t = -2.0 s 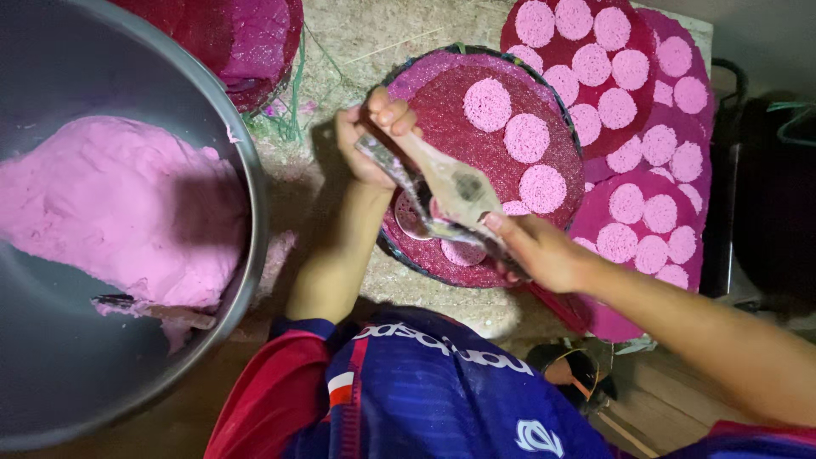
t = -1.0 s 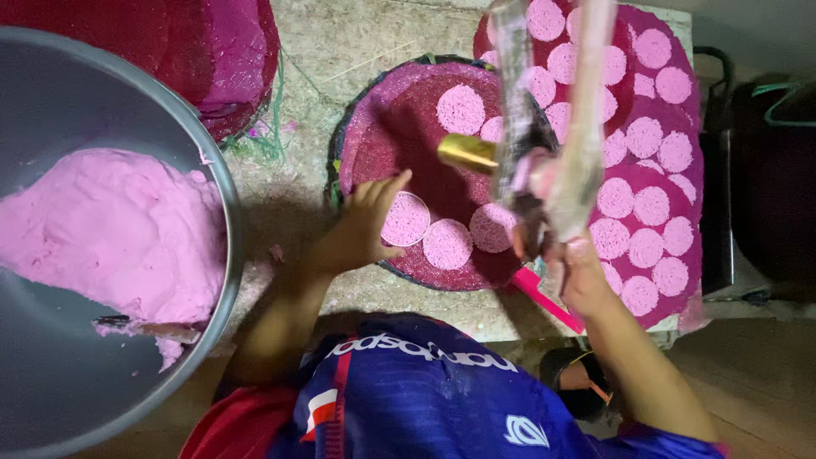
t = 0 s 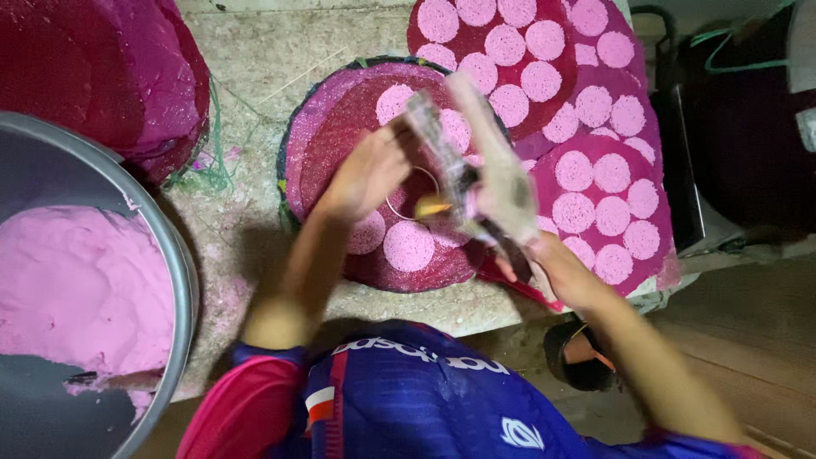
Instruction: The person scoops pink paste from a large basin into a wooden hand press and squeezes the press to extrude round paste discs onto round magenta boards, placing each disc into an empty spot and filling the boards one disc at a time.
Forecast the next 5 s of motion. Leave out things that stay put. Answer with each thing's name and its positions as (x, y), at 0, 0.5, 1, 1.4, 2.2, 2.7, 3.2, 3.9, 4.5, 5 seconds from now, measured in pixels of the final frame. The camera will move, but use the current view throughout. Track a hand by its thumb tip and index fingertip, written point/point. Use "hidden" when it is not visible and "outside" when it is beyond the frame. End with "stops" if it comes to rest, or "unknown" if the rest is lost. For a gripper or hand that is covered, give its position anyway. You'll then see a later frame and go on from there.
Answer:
wooden hand press: (482, 191) (413, 175) (425, 166) (429, 177) (460, 155) (581, 189) (417, 310) outside outside outside
white ring mold: (412, 194) (412, 194) (412, 194) (412, 194) (412, 194) (393, 172) (364, 148) stops
paste spatula: (117, 380) (117, 380) (117, 380) (117, 380) (117, 380) (117, 380) (117, 380) (117, 380) (117, 380) outside
left hand: (389, 138)/(422, 108) (296, 100)/(328, 124) (323, 83)/(342, 110) (336, 101)/(350, 124) (411, 176)/(398, 130) (407, 197)/(370, 130) (431, 348)/(442, 258) outside outside outside
right hand: (526, 233)/(507, 267) (455, 193)/(468, 215) (458, 186)/(475, 184) (459, 189)/(478, 207) (493, 198)/(476, 179) (590, 257)/(550, 234) (465, 353)/(491, 310) outside outside (26, 329)/(26, 314)

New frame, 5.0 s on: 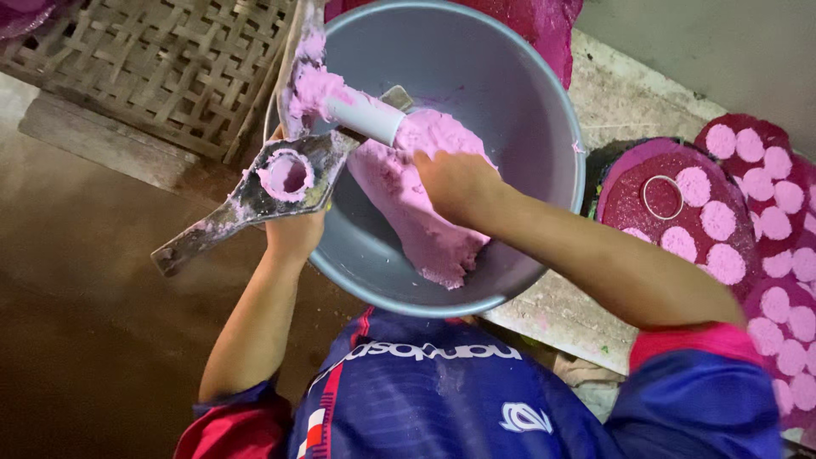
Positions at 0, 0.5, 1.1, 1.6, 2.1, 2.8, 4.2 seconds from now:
wooden hand press: (300, 153) (296, 147) (363, 172) (374, 186) (367, 173) (370, 168) (327, 105)
paste spatula: (414, 156) (361, 185) (496, 209) (447, 222) (457, 216) (455, 187) (437, 171)
left hand: (330, 171)/(304, 128) (333, 175)/(302, 128) (387, 194)/(371, 113) (395, 219)/(396, 186) (405, 201)/(410, 150) (391, 196)/(395, 144) (363, 122)/(338, 82)
right hand: (436, 185)/(432, 175) (363, 218)/(366, 217) (534, 210)/(511, 221) (523, 257)/(504, 231) (556, 269)/(529, 233) (543, 223)/(524, 189) (460, 206)/(450, 177)

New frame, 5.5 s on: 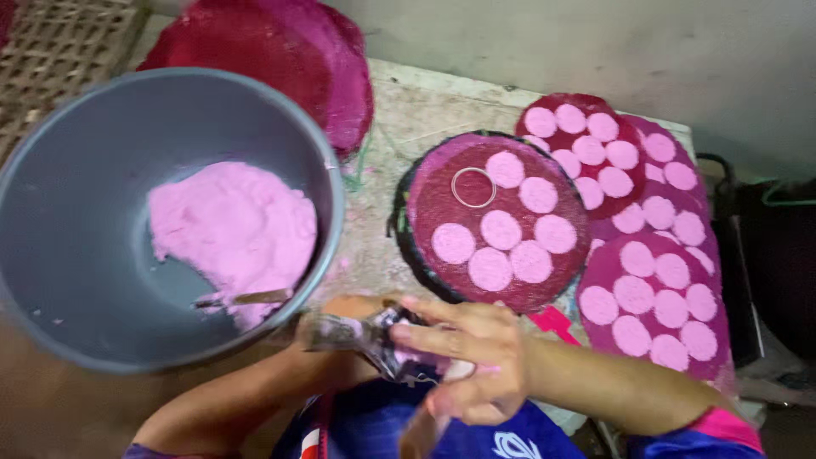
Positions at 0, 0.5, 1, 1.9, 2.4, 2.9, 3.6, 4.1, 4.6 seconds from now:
wooden hand press: (402, 351) (521, 275) (600, 249) (528, 250) (525, 209) (493, 202) (485, 199) (500, 195) (533, 207)
white ring mold: (473, 187) (473, 187) (473, 187) (470, 219) stops
left hand: (408, 357)/(409, 336) (478, 279)/(497, 245) (411, 199)/(412, 178) (471, 185)/(475, 175) (453, 146)/(463, 132) (423, 125)/(432, 129) (429, 118)/(438, 123) (439, 113)/(448, 117) (476, 227)/(442, 189)
right hand: (445, 394)/(430, 395) (570, 356)/(515, 308) (591, 318)/(562, 277) (570, 294)/(514, 291) (574, 227)/(550, 272) (526, 216)/(525, 263) (514, 218)/(510, 252) (525, 213)/(524, 244) (575, 249)/(533, 231)

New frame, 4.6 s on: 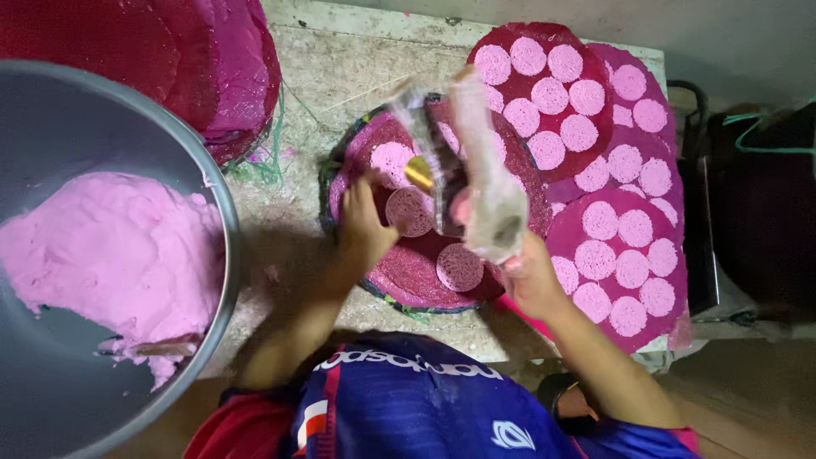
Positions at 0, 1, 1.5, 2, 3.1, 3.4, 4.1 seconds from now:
wooden hand press: (474, 204) (534, 268) (426, 241) (429, 232) (416, 220) (438, 225) (489, 184)
white ring mold: (411, 212) (408, 263) (407, 265) (407, 265) (407, 265) (407, 265) (353, 272)
left hand: (419, 215)/(375, 173) (423, 284)/(377, 221) (295, 180)/(333, 198) (322, 177)/(342, 195) (307, 162)/(331, 180) (394, 239)/(359, 205) (374, 302)/(324, 252)
right hand: (521, 263)/(479, 226) (571, 335)/(519, 297) (468, 259)/(482, 285) (460, 257)/(481, 259) (449, 239)/(464, 241) (476, 273)/(457, 250) (483, 248)/(460, 247)

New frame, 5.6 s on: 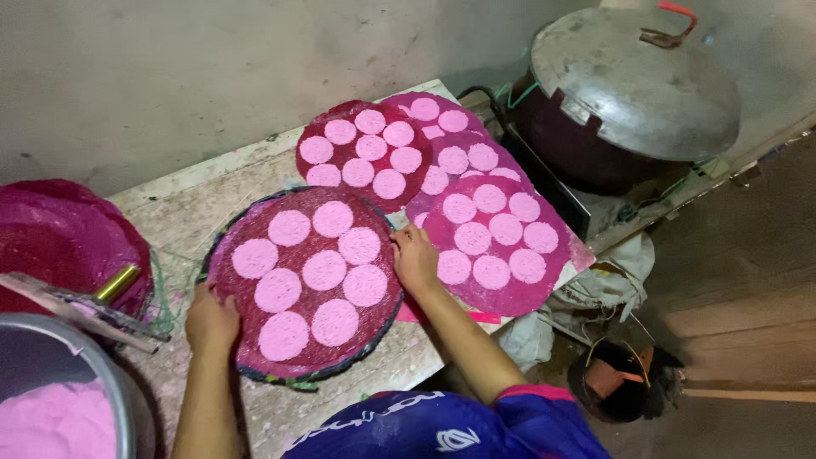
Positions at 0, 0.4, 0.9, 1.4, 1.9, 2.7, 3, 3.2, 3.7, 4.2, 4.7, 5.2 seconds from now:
wooden hand press: (89, 312) (89, 312) (89, 312) (89, 312) (89, 312) (86, 286) (225, 202) (275, 296) outside outside outside outside
white ring mold: hidden hidden hidden hidden hidden (244, 423) (275, 339) (280, 331) stops
dark red round mesh sheet: (310, 280) (307, 279) (437, 223) (444, 202) (423, 206) stops
left hand: (238, 283)/(211, 268) (221, 260)/(214, 269) (361, 200)/(355, 200) (389, 166)/(380, 164) (200, 306)/(194, 300) (221, 425)/(219, 418) (255, 338)/(244, 330) (237, 356)/(175, 323) outside outside outside outside
right hand: (393, 243)/(392, 234) (378, 232)/(381, 229) (511, 183)/(513, 182) (513, 183)/(516, 183) (378, 224)/(377, 217) (87, 316)/(96, 278) (239, 244)/(246, 238) (300, 326)/(290, 308) outside outside outside outside

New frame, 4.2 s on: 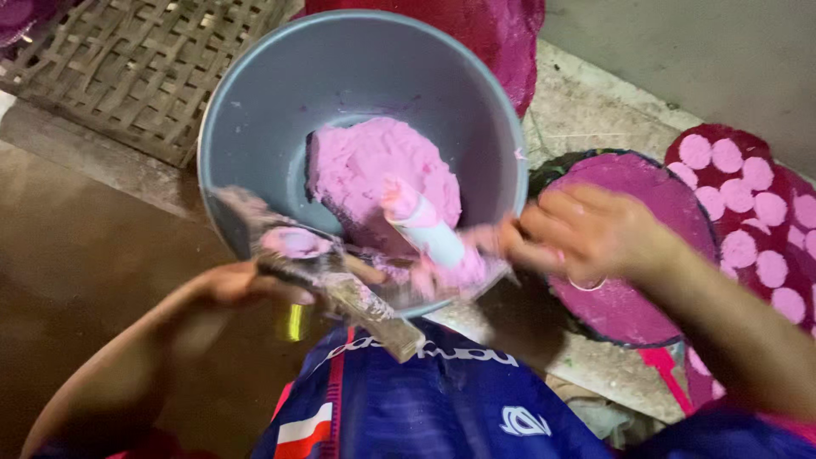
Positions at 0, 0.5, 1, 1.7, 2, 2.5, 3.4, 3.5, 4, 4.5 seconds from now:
wooden hand press: (351, 261) (254, 182) (261, 201) (344, 214) (327, 205) (317, 190) (270, 121) (275, 124) (237, 94) (406, 197)
paste spatula: (367, 269) (382, 250) (421, 281) (376, 219) (345, 236) (345, 226) (329, 210) (369, 197) (420, 209) hidden
left hand: (296, 307)/(346, 284) (278, 207)/(265, 183) (287, 210)/(262, 162) (331, 227)/(332, 169) (325, 232)/(328, 200) (321, 217)/(309, 174) (287, 126)/(254, 87) (281, 125)/(264, 76) (260, 117)/(242, 73) (392, 255)/(412, 229)
right hand: (523, 226)/(504, 225) (415, 257)/(411, 246) (448, 297)/(453, 294) (402, 245)/(394, 237) (409, 274)/(389, 246) (390, 262)/(374, 234) (360, 246)/(350, 211) (388, 228)/(382, 199) (454, 234)/(436, 207) (494, 245)/(466, 168)

